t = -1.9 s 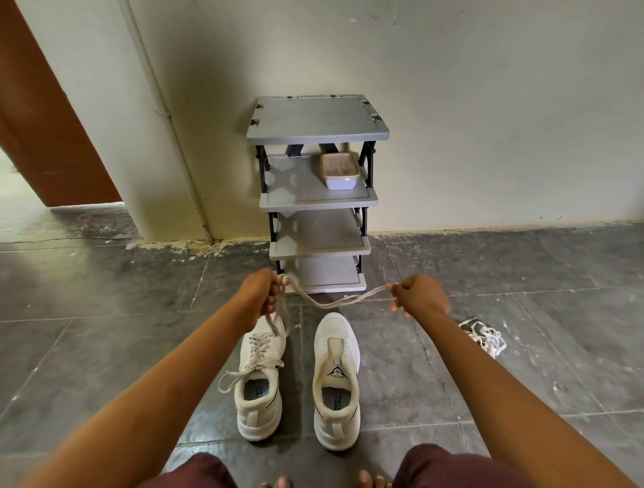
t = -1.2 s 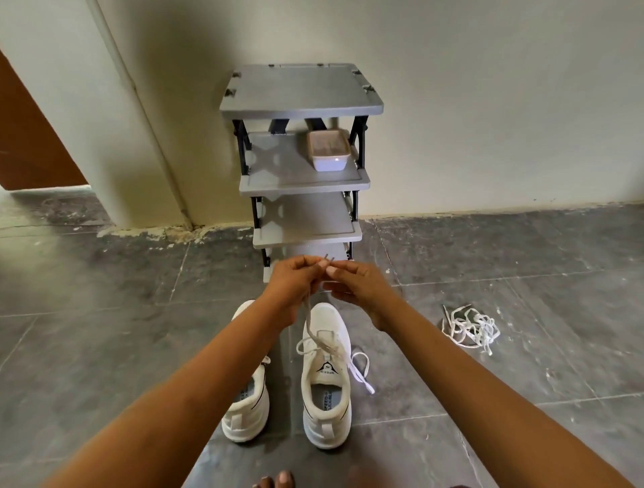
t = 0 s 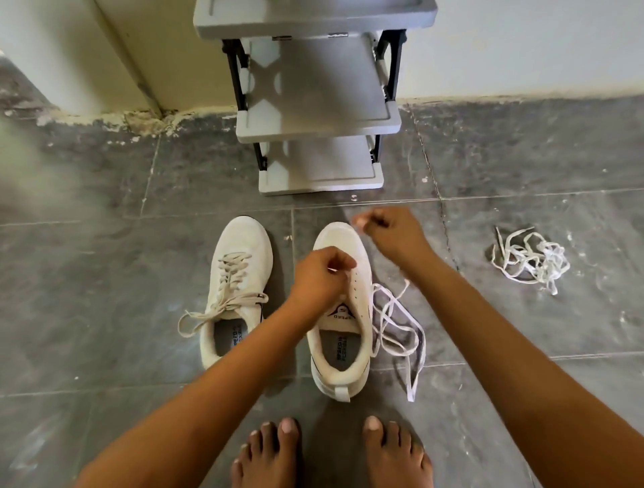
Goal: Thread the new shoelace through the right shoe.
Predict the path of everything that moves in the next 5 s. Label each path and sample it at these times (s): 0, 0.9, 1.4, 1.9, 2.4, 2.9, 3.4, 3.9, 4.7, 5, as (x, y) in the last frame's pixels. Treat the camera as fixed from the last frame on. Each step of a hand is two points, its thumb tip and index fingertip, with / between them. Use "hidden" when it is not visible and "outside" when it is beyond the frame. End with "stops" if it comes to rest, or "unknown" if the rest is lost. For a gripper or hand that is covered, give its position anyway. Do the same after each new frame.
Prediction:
white flat shoelace: (394, 322) (393, 308) (390, 309) (394, 307) (346, 273) (326, 262) (338, 267) (318, 258) (341, 264) (359, 271)
left hand: (339, 272)/(355, 266) (311, 275)/(324, 268) (321, 276)/(327, 261) (321, 259)/(320, 260) (226, 150)/(234, 150) (236, 170)/(256, 183) (324, 258)/(311, 264) (283, 211)/(293, 213) (307, 258)/(313, 254) (337, 231)/(345, 235)
right hand: (361, 222)/(352, 219) (330, 271)/(333, 276) (335, 268)/(332, 272) (330, 271)/(336, 256) (334, 277)/(342, 245) (331, 281)/(342, 246) (331, 281)/(342, 247) (346, 269)/(348, 247) (374, 303)/(376, 303) (338, 246)/(340, 248)

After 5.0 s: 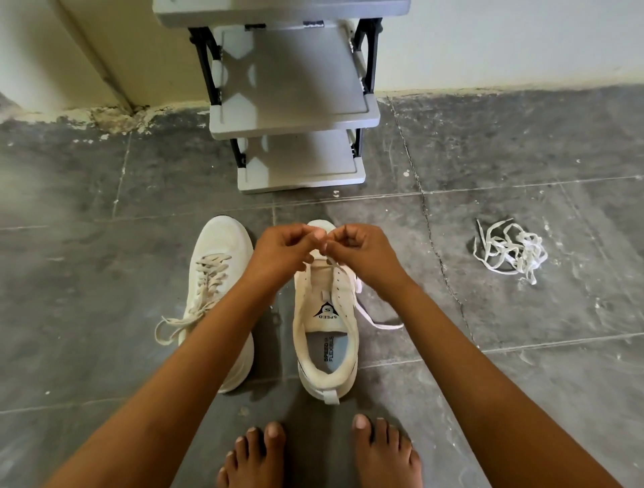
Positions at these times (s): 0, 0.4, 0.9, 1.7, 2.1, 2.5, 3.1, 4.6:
white flat shoelace: (342, 270) (312, 231) (293, 254) (276, 255) stops
left hand: (319, 230)/(327, 234) (264, 208)/(261, 207) (260, 203)/(260, 191) (328, 259)/(330, 251) (327, 267)/(335, 267) (329, 261)/(327, 252) (326, 263)/(325, 261) (325, 261)/(330, 259)
right hand: (320, 245)/(323, 247) (358, 253)/(356, 254) (303, 256)/(295, 271) (353, 275)/(341, 274) (352, 275)/(339, 275) (348, 271)/(339, 268) (338, 278)/(337, 266) (340, 277)/(340, 267)

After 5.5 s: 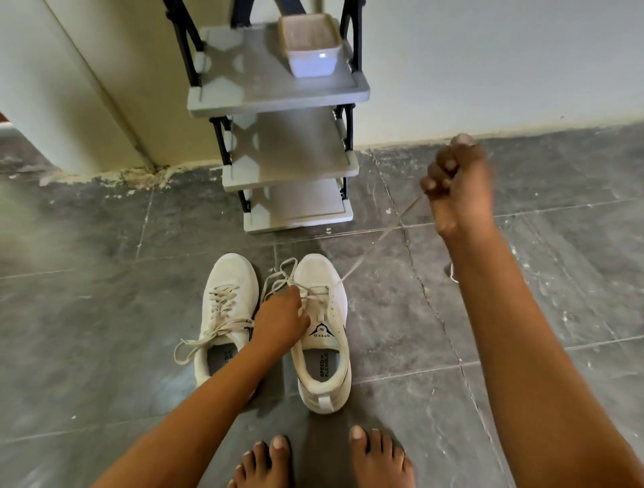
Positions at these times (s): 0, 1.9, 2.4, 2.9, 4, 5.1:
white flat shoelace: (337, 282) (320, 289) (335, 290) (301, 272) outside (325, 301)
right hand: (448, 150)/(456, 151) (345, 255)/(338, 256) (353, 256)/(347, 258) (349, 69)/(338, 71) unknown

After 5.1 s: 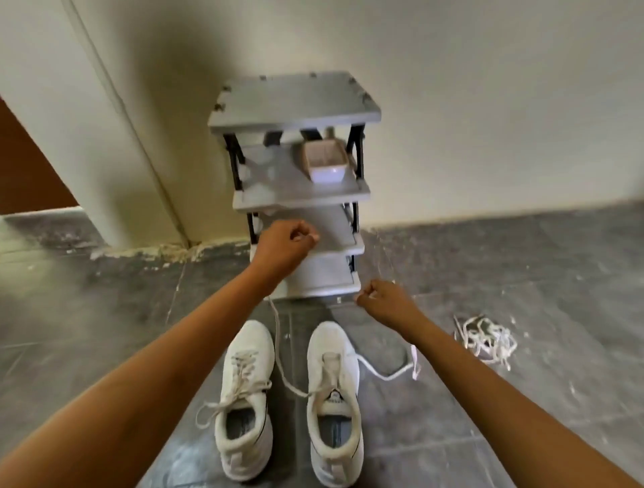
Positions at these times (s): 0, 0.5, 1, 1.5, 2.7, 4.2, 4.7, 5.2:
white flat shoelace: (337, 362) (400, 373) (395, 372) (394, 374) (364, 356) (318, 122) (318, 117) (316, 209)
left hand: (315, 237)/(318, 242) (331, 355)/(328, 350) (337, 340)/(336, 330) (332, 341)/(329, 336) (325, 344)/(316, 359) outside outside outside
right hand: (356, 296)/(363, 304) (332, 384)/(349, 343) (325, 388)/(345, 350) (328, 388)/(346, 352) (368, 330)/(377, 354) outside outside outside

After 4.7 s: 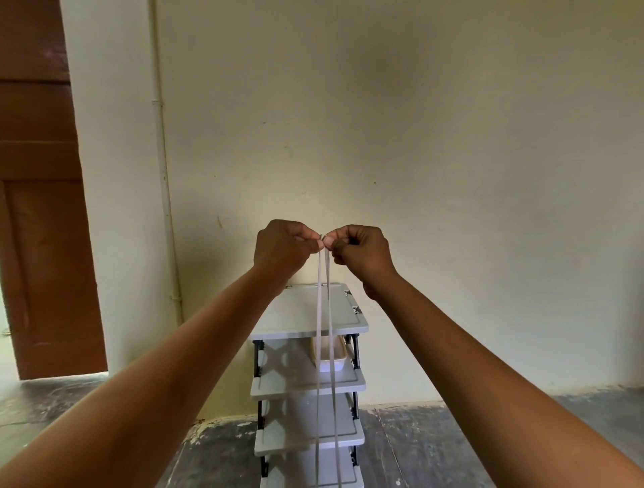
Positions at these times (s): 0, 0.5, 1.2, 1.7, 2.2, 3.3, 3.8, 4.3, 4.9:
white flat shoelace: (325, 367) (322, 425) outside outside outside outside outside outside outside
left hand: (322, 242)/(320, 238) (300, 289)/(306, 290) outside outside outside outside outside outside outside
right hand: (328, 242)/(324, 242) (328, 290)/(320, 291) outside outside outside outside outside outside outside

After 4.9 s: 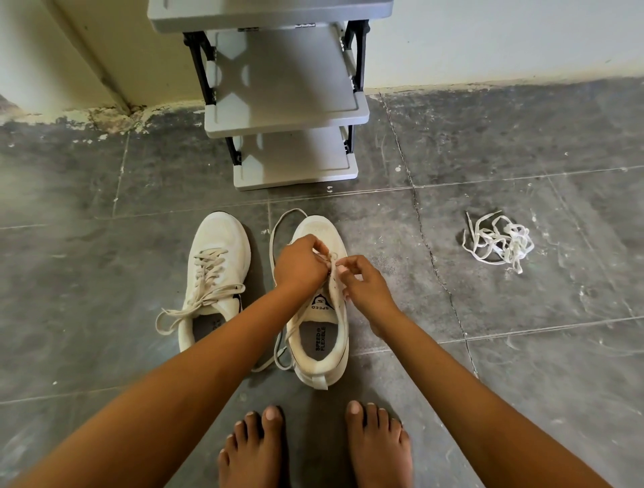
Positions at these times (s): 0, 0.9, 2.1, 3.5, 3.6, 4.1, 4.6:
white flat shoelace: (285, 332) (298, 301) (350, 263) (330, 205) (342, 214) (310, 257) (334, 247)
left hand: (322, 259)/(328, 252) (300, 272)/(296, 272) (303, 270)/(294, 274) (282, 221)/(291, 229) (269, 234)/(279, 237) (295, 239)/(294, 236) (266, 243)/(275, 239)
right hand: (340, 263)/(335, 263) (337, 266)/(345, 273) (393, 210)/(389, 220) (372, 181)/(362, 197) (405, 193)/(393, 199) (303, 237)/(301, 239) (383, 238)/(373, 233)

